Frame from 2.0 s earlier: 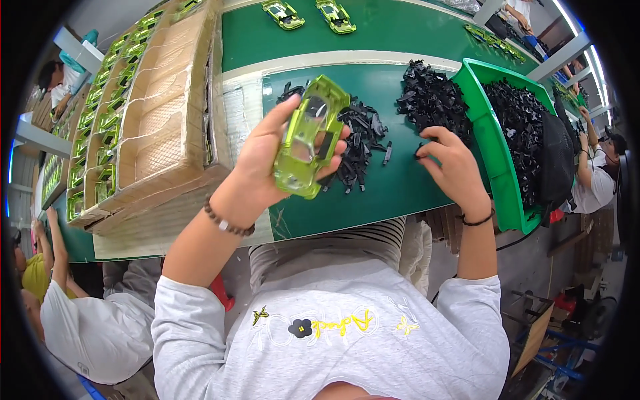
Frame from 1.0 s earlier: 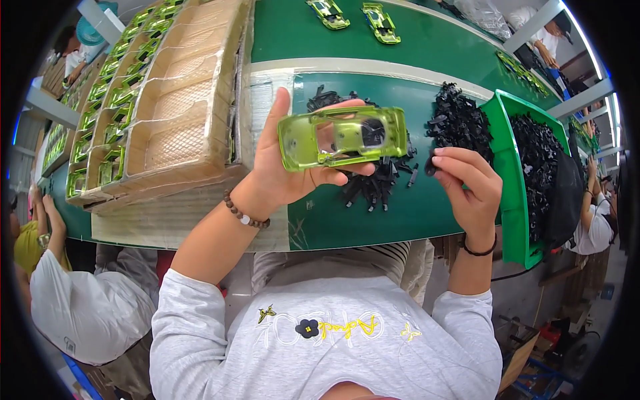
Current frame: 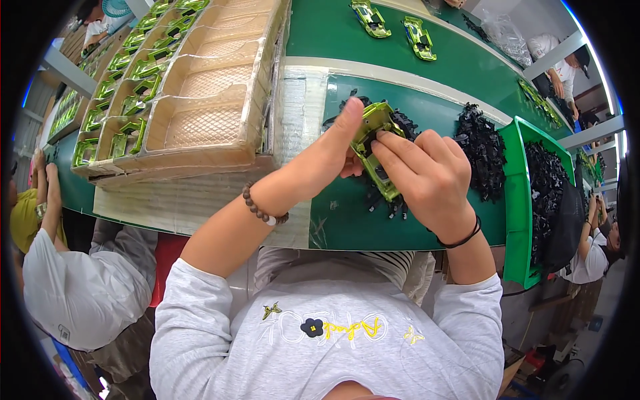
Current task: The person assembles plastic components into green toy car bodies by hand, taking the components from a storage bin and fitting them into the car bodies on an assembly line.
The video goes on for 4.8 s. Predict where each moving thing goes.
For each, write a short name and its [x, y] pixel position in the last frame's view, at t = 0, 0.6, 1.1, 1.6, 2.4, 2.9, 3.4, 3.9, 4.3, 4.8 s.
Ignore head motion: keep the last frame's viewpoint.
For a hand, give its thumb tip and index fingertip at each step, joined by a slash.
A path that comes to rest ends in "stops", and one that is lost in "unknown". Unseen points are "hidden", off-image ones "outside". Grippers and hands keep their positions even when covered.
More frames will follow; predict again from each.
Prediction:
green toy car body: [381, 150] [377, 149] [355, 133] [361, 153] [363, 168] [366, 173] [387, 80] [353, 13] [367, 10] [367, 10]
green toy car body: hidden hidden hidden hidden hidden hidden hidden outside outside [394, 186]
small black plastic part: [371, 143] [379, 135] [352, 120] [360, 139] [378, 159] hidden hidden hidden hidden hidden
left hand: [357, 102]/[394, 141] [371, 132]/[377, 118] [349, 108]/[352, 94] [358, 124]/[353, 106] [374, 143]/[361, 122] [378, 148]/[365, 126] [279, 65]/[270, 50] outside outside [390, 199]/[392, 190]
right hand: [394, 159]/[385, 145] [387, 135]/[398, 97] [432, 144]/[437, 123] [436, 190]/[446, 185] [388, 132]/[374, 113] [396, 121]/[393, 99] [410, 58]/[406, 58] [368, 26]/[366, 30] [460, 69]/[455, 71] [459, 175]/[464, 169]

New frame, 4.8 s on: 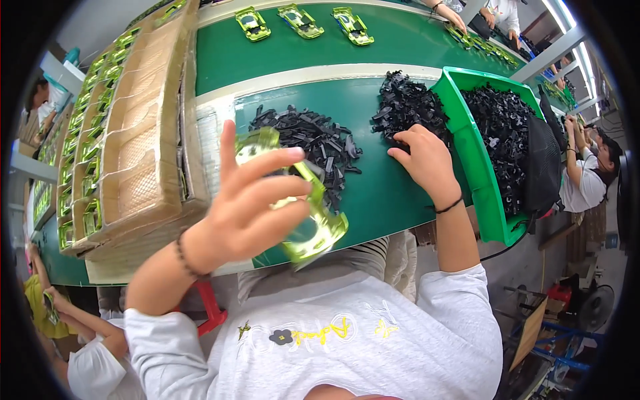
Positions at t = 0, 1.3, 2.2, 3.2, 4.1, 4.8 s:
green toy car body: [292, 196] [258, 169] [255, 156] [280, 176] [279, 170] [276, 170]
small black plastic part: [399, 143] [251, 151] [257, 139] [283, 157] stops
thin black plastic strip: hidden hidden hidden [354, 150] [397, 141] [394, 165]
left hand: [295, 208]/[287, 202] [204, 131]/[264, 118] [251, 136]/[253, 119] [273, 153]/[279, 130] [273, 149]/[280, 127] [270, 150]/[275, 126]
right hand: [396, 149]/[400, 141] [273, 171]/[259, 158] [370, 153]/[373, 141] [358, 155]/[347, 140] [396, 152]/[398, 137] [404, 170]/[397, 162]

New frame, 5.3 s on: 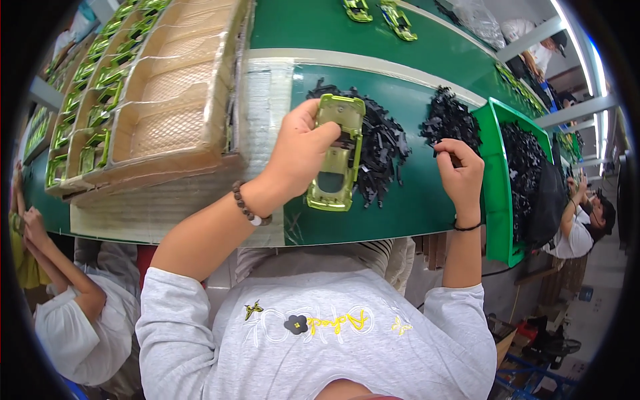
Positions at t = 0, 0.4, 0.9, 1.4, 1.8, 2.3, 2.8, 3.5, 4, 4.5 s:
green toy car body: [336, 153] [331, 153] [334, 155] [333, 153] [332, 162] [334, 98] [324, 8] [339, 2] stops
green toy car body: hidden hidden hidden hidden hidden outside outside outside outside [436, 7]
tan compartment tray: [132, 72] [132, 72] [132, 72] [132, 72] [132, 72] [132, 72] [143, 45] [145, 38] [122, 92] [122, 92]
thin black plastic strip: [436, 148] [400, 131] [336, 107] [332, 101] [337, 109] hidden hidden hidden hidden hidden
left hand: [339, 128]/[347, 107] [330, 128]/[335, 115] [335, 128]/[338, 122] [337, 128]/[339, 121] [340, 135]/[344, 125] [298, 120]/[288, 81] [218, 17]/[215, 15] [218, 44]/[202, 48] outside outside
right hand: [439, 151]/[437, 145] [363, 116]/[357, 106] [350, 115]/[346, 105] [348, 108]/[341, 94] [351, 118]/[347, 107] [362, 71]/[355, 68] [340, 15]/[340, 17] [407, 60]/[396, 66] [499, 176]/[488, 177] [454, 120]/[452, 114]

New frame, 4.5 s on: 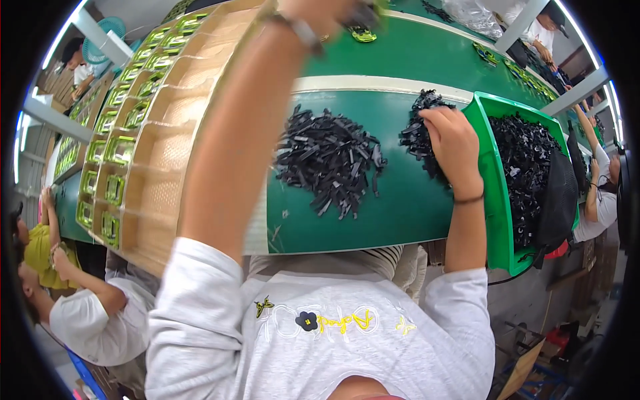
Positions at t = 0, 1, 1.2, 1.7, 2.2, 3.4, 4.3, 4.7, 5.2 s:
green toy car body: [370, 12] [319, 126] [316, 125] [315, 150] [305, 165] [312, 156] [293, 136] [293, 140] [310, 160]
small black plastic part: hidden [409, 132] [395, 126] [331, 133] [312, 147] [312, 140] [297, 118] [298, 123] [319, 139]
left hand: outside [304, 107]/[338, 103] [300, 103]/[323, 104] [300, 112]/[333, 137] [294, 116]/[336, 126] [299, 114]/[314, 128] [285, 115]/[285, 99] [290, 115]/[292, 100] [309, 134]/[312, 119]
right hand: [432, 123]/[429, 116] [420, 131]/[412, 125] [401, 132]/[396, 125] [342, 160]/[324, 145] [330, 168]/[315, 157] [323, 155]/[315, 146] [392, 164]/[394, 150] [374, 170]/[376, 161] [319, 130]/[320, 113]

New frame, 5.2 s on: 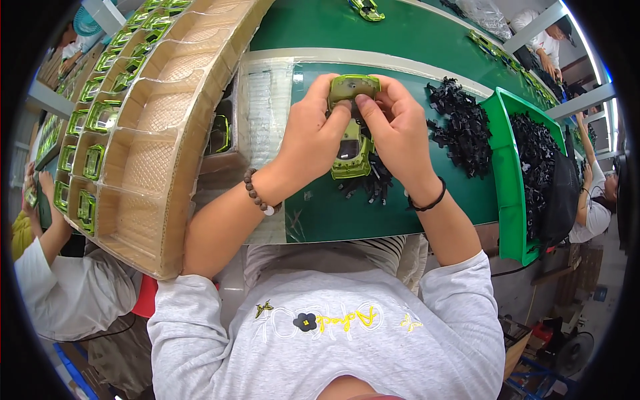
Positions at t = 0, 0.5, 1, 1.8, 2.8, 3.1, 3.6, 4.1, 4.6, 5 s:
green toy car body: [352, 127] [359, 130] [340, 114] [344, 112] [345, 130] [345, 130] [345, 130] [351, 136] stops
small black plastic part: [355, 109] [360, 114] [337, 96] [333, 98] hidden hidden hidden hidden hidden hidden
thin black plastic strip: hidden hidden [408, 170] [426, 161] hidden hidden hidden hidden hidden hidden
left hand: [346, 101]/[348, 86] [349, 105]/[350, 90] [329, 91]/[325, 73] [325, 92]/[324, 73] [348, 105]/[349, 88] [348, 105]/[349, 92] [348, 103]/[351, 92] [351, 107]/[354, 100] [353, 107]/[358, 98] [353, 107]/[357, 95]
right hand: [359, 98]/[358, 81] [370, 100]/[370, 88] [401, 172]/[408, 155] [423, 170]/[430, 155] [365, 100]/[351, 78] [365, 96]/[350, 80] [362, 95]/[351, 83] [363, 99]/[354, 88] [369, 99]/[358, 91] [364, 84]/[358, 70]

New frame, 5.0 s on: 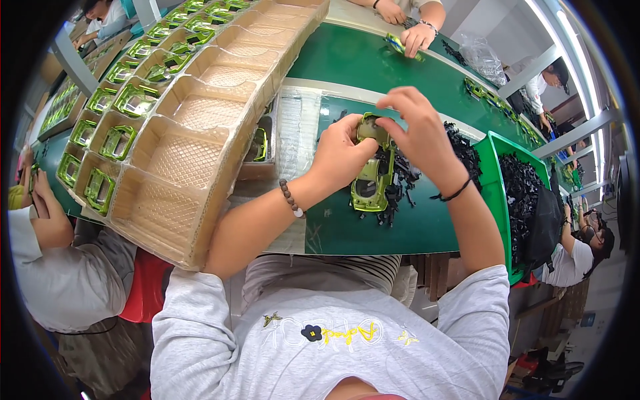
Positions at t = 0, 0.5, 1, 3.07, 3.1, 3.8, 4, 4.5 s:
green toy car body: [372, 163] [411, 106] [401, 63] [424, 68] stops
green toy car body: [98, 191] [98, 191] [98, 191] [155, 130] [151, 126] [391, 195] [380, 190] [371, 178]
left hand: [373, 139]/[376, 130] [407, 180]/[402, 130] [234, 290]/[222, 283] [161, 147]/[152, 139] [141, 145]/[133, 141] [371, 151]/[395, 165] [360, 145]/[386, 166] [349, 140]/[377, 155]
right hand: [385, 120]/[382, 108] [424, 81]/[417, 82] [399, 68]/[397, 68] [451, 276]/[455, 251] [454, 268]/[458, 242] [424, 193]/[426, 174] [441, 177]/[442, 173] [453, 178]/[447, 171]

